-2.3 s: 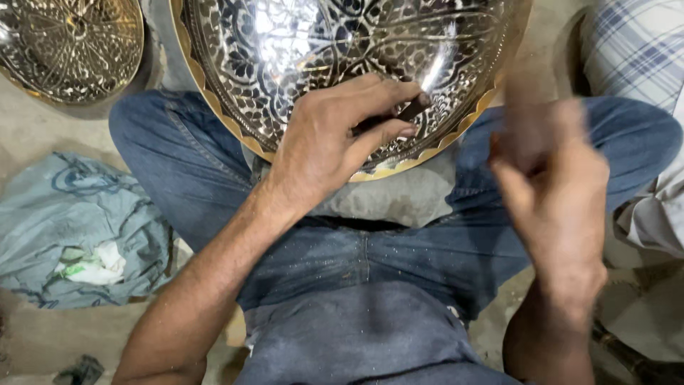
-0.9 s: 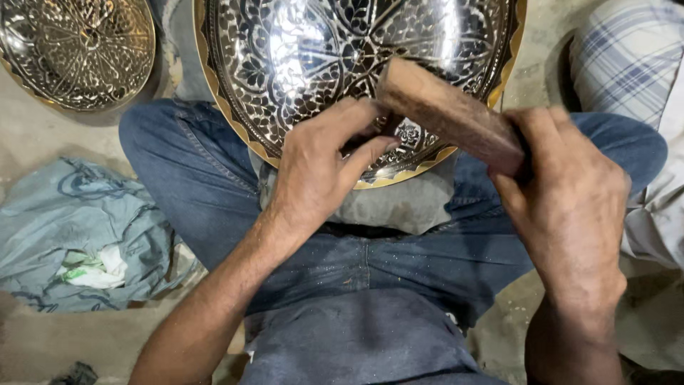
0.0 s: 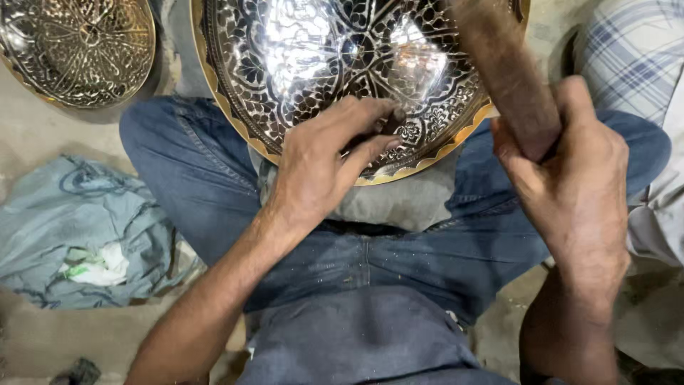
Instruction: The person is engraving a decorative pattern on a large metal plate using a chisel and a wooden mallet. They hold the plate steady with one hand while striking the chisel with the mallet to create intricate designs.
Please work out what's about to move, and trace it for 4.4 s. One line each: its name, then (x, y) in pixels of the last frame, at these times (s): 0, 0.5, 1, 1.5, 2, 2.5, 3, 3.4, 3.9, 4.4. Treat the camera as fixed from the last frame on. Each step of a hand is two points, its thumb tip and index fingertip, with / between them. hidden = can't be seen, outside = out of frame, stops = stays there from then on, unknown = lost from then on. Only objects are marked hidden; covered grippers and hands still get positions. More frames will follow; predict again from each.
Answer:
wooden mallet stick: (511, 80) (455, 121) (460, 126) (490, 109) (496, 102) (454, 130) (497, 108) (474, 119) (498, 83) (462, 120)
right hand: (498, 131)/(544, 108) (497, 161)/(522, 137) (494, 162)/(517, 134) (497, 161)/(529, 125) (493, 168)/(523, 134) (495, 169)/(515, 136) (488, 155)/(523, 135) (502, 160)/(528, 133) (496, 150)/(531, 120) (507, 164)/(532, 134)

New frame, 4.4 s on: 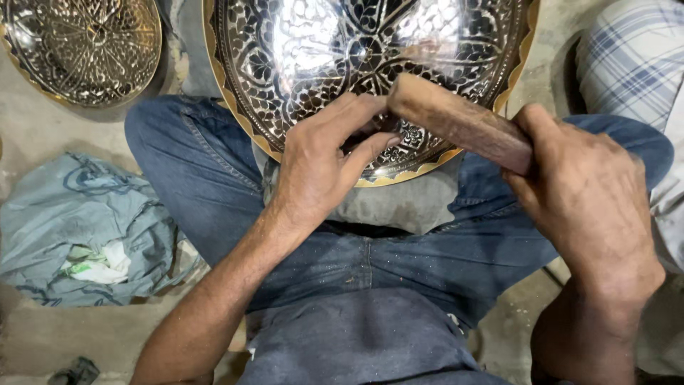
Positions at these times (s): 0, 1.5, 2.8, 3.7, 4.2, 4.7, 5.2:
wooden mallet stick: (465, 124) (472, 107) (501, 95) (483, 93) (497, 88) (467, 122) (470, 118)
small metal chisel: (389, 122) (374, 121) (381, 121) (381, 124) (382, 118) (381, 123) (385, 124)
left hand: (393, 141)/(388, 104) (384, 143)/(372, 106) (384, 146)/(377, 107) (385, 144)/(380, 107) (386, 142)/(380, 107) (388, 140)/(380, 104) (388, 145)/(384, 111)
right hand: (509, 169)/(535, 139) (514, 144)/(528, 111) (502, 154)/(540, 119) (508, 158)/(539, 114) (505, 149)/(543, 108) (517, 157)/(548, 133) (509, 162)/(533, 131)

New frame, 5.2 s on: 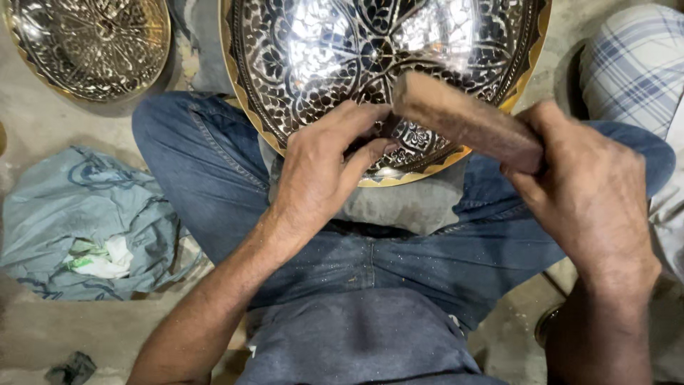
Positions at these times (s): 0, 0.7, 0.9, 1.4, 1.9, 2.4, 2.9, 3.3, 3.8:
wooden mallet stick: (472, 122) (540, 124) (531, 135) (478, 152) (469, 121) (545, 49) (473, 110) (472, 110) (475, 101)
small metal chisel: (389, 125) (411, 132) (411, 131) (405, 135) (388, 125) (387, 117) (385, 123) (383, 123) (384, 117)
left hand: (391, 147)/(388, 113) (405, 155)/(411, 120) (402, 158)/(409, 122) (402, 158)/(407, 123) (392, 139)/(386, 105) (396, 137)/(382, 108) (393, 136)/(382, 104) (388, 135)/(380, 102) (385, 135)/(378, 101)
right hand: (510, 166)/(535, 136) (508, 180)/(541, 150) (505, 172)/(543, 153) (511, 199)/(535, 168) (512, 151)/(535, 120) (525, 105)/(556, 69) (528, 139)/(548, 105) (522, 144)/(548, 114) (523, 130)/(546, 100)

